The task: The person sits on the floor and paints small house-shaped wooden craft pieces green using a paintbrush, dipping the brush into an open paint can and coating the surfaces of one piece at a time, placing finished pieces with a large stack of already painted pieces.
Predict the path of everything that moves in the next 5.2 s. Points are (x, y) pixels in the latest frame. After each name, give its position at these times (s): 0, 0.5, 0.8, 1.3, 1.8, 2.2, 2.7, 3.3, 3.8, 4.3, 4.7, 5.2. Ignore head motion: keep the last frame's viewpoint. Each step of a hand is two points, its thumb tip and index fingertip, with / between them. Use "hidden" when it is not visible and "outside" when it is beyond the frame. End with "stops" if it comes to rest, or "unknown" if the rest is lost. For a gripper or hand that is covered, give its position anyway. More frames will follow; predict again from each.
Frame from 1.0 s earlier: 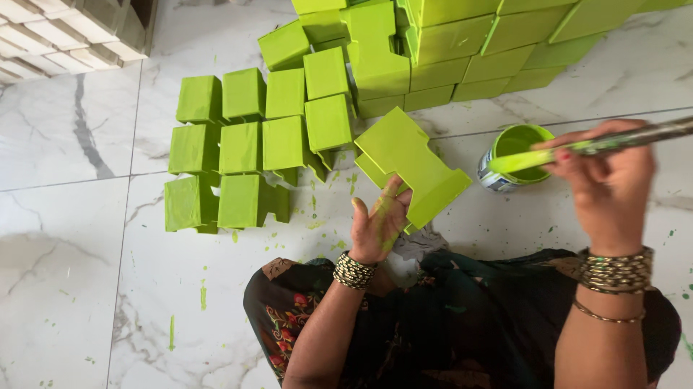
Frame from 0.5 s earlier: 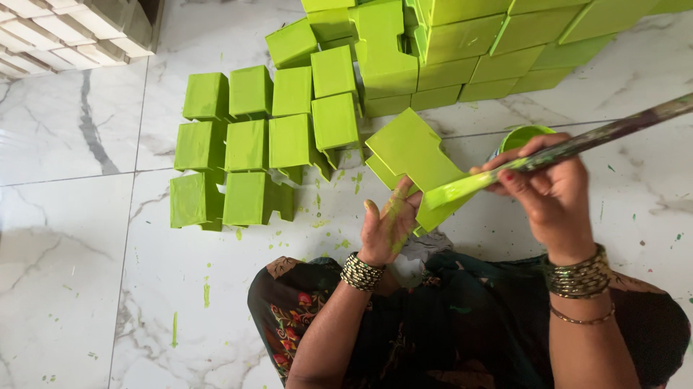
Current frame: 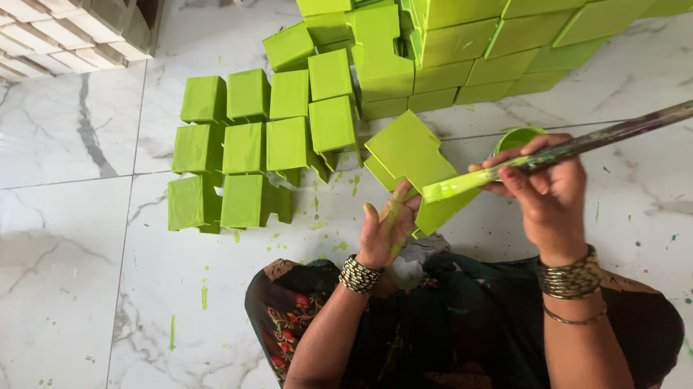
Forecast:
green wooden craft piece: (419, 172) (427, 172) (427, 175) (431, 175) (439, 180) (440, 181) (431, 173) (428, 171) (428, 171) (416, 168) (411, 170) (406, 172)
long-handled paintbrush: (565, 150) (583, 152) (584, 150) (582, 149) (568, 152) (551, 178) (593, 190) (579, 204) (578, 192) (573, 223) (592, 190) (587, 203)
left hand: (366, 206)/(419, 175) (370, 207)/(424, 176) (371, 210)/(425, 177) (376, 213)/(430, 180) (382, 219)/(433, 187) (385, 218)/(434, 187) (371, 210)/(422, 181) (367, 210)/(416, 181) (363, 209)/(415, 178) (361, 208)/(408, 175) (335, 195)/(399, 170) (324, 193)/(389, 169)
right hand: (507, 168)/(527, 155) (542, 157)/(566, 146) (537, 147)/(563, 138) (535, 143)/(559, 137) (516, 154)/(540, 143) (479, 165)/(514, 159) (536, 173)/(580, 172) (519, 183)/(564, 178) (526, 172)/(568, 168) (492, 201)/(523, 196) (548, 177)/(589, 180) (546, 195)/(584, 191)

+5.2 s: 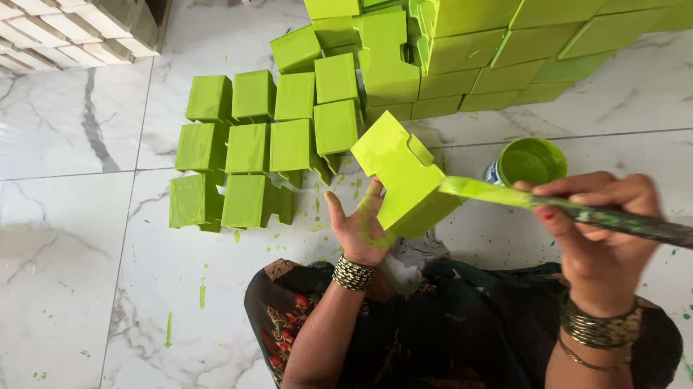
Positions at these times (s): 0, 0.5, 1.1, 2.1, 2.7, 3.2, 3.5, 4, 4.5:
green wooden craft piece: (407, 177) (401, 182) (419, 186) (444, 204) (442, 199) (438, 198) (435, 193) (434, 188) (439, 194)
long-handled paintbrush: (585, 214) (550, 227) (583, 187) (559, 167) (513, 183) (496, 170) (489, 166) (608, 115) (604, 125)
left hand: (326, 195)/(390, 173) (321, 192)/(389, 172) (329, 191)/(401, 180) (367, 208)/(436, 202) (372, 207)/(440, 196) (386, 215)/(443, 194) (381, 212)/(436, 194) (378, 195)/(436, 183) (383, 194)/(437, 190)
right hand: (545, 205)/(582, 202) (500, 217)/(530, 207) (552, 185)/(596, 175) (513, 167)/(532, 150) (472, 195)/(485, 169) (443, 187)/(454, 165) (439, 177)/(453, 154) (566, 132)/(584, 127) (569, 146)/(579, 139)

